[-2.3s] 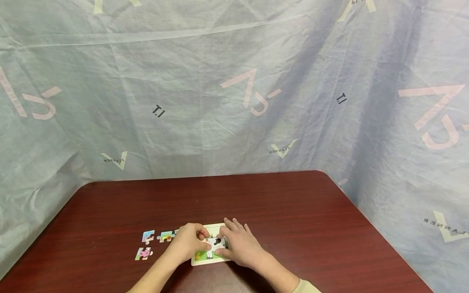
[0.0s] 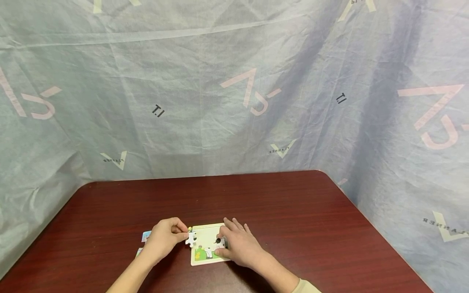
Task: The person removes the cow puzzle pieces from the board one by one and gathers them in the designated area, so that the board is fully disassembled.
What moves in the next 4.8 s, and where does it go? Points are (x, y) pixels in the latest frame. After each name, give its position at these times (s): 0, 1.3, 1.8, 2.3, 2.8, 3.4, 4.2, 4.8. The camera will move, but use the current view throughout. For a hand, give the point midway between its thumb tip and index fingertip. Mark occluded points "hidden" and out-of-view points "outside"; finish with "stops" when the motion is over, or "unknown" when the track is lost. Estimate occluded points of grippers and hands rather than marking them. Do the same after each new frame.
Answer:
white cow-body puzzle piece: (191, 239) (165, 251) (162, 252) stops
left hand: (191, 234) (164, 245) (163, 246) (162, 247) (164, 244) (181, 240) (203, 237) (218, 241)

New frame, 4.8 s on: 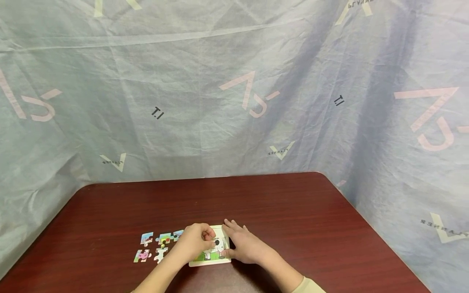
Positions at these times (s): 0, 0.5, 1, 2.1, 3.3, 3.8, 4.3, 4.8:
black-spotted cow puzzle piece: (219, 243) (219, 244) (219, 243) (203, 240) (180, 248) (178, 250) (178, 252) hidden
left hand: (217, 242) (220, 243) (220, 241) (202, 236) (179, 245) (176, 246) (178, 245) (189, 247)

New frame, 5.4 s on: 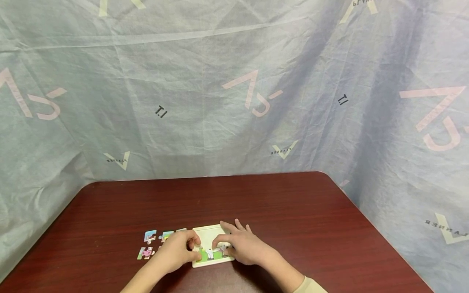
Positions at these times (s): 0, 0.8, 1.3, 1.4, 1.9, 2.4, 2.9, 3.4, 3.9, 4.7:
green and yellow corner puzzle piece: (202, 255) (201, 255) (201, 255) (200, 255) (193, 255) (179, 257) (166, 260) (151, 264) (142, 269) (137, 273)
left hand: (203, 253) (203, 254) (204, 250) (204, 248) (197, 245) (182, 249) (170, 251) (155, 256) (147, 260) (143, 262)

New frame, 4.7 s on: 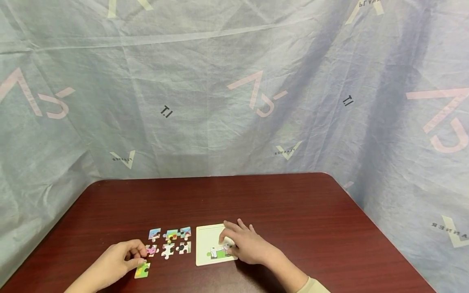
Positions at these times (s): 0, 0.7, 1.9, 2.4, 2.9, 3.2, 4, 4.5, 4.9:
cow front legs and grass puzzle piece: (216, 253) (216, 253) (217, 253) (217, 254) (217, 253) (217, 253) (211, 251) (199, 254) (188, 256)
left hand: (147, 259) (170, 250) (215, 255) (216, 255) (215, 254) (216, 254) (209, 248) (197, 250) (187, 251)

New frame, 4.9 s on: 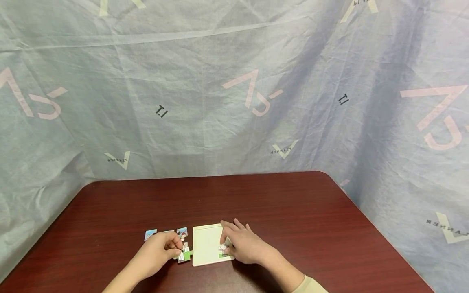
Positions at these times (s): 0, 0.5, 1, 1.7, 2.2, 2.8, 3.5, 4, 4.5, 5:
cow front legs and grass puzzle piece: (185, 256) (173, 263) (163, 266) (158, 269) stops
left hand: (183, 252) (173, 258) (164, 261) (161, 264) (164, 258) (173, 258) (193, 252) (211, 250) (221, 251) (224, 252)

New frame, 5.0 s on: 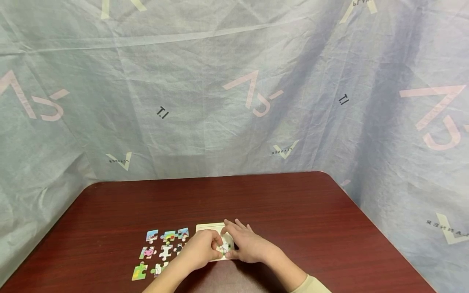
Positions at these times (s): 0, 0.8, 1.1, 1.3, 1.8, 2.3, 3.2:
cow hind legs corner puzzle piece: (225, 248) (224, 246) (219, 245) (213, 245) (200, 246) (189, 249) (183, 260)
left hand: (225, 252) (224, 246) (218, 243) (213, 243) (200, 243) (188, 247) (181, 258)

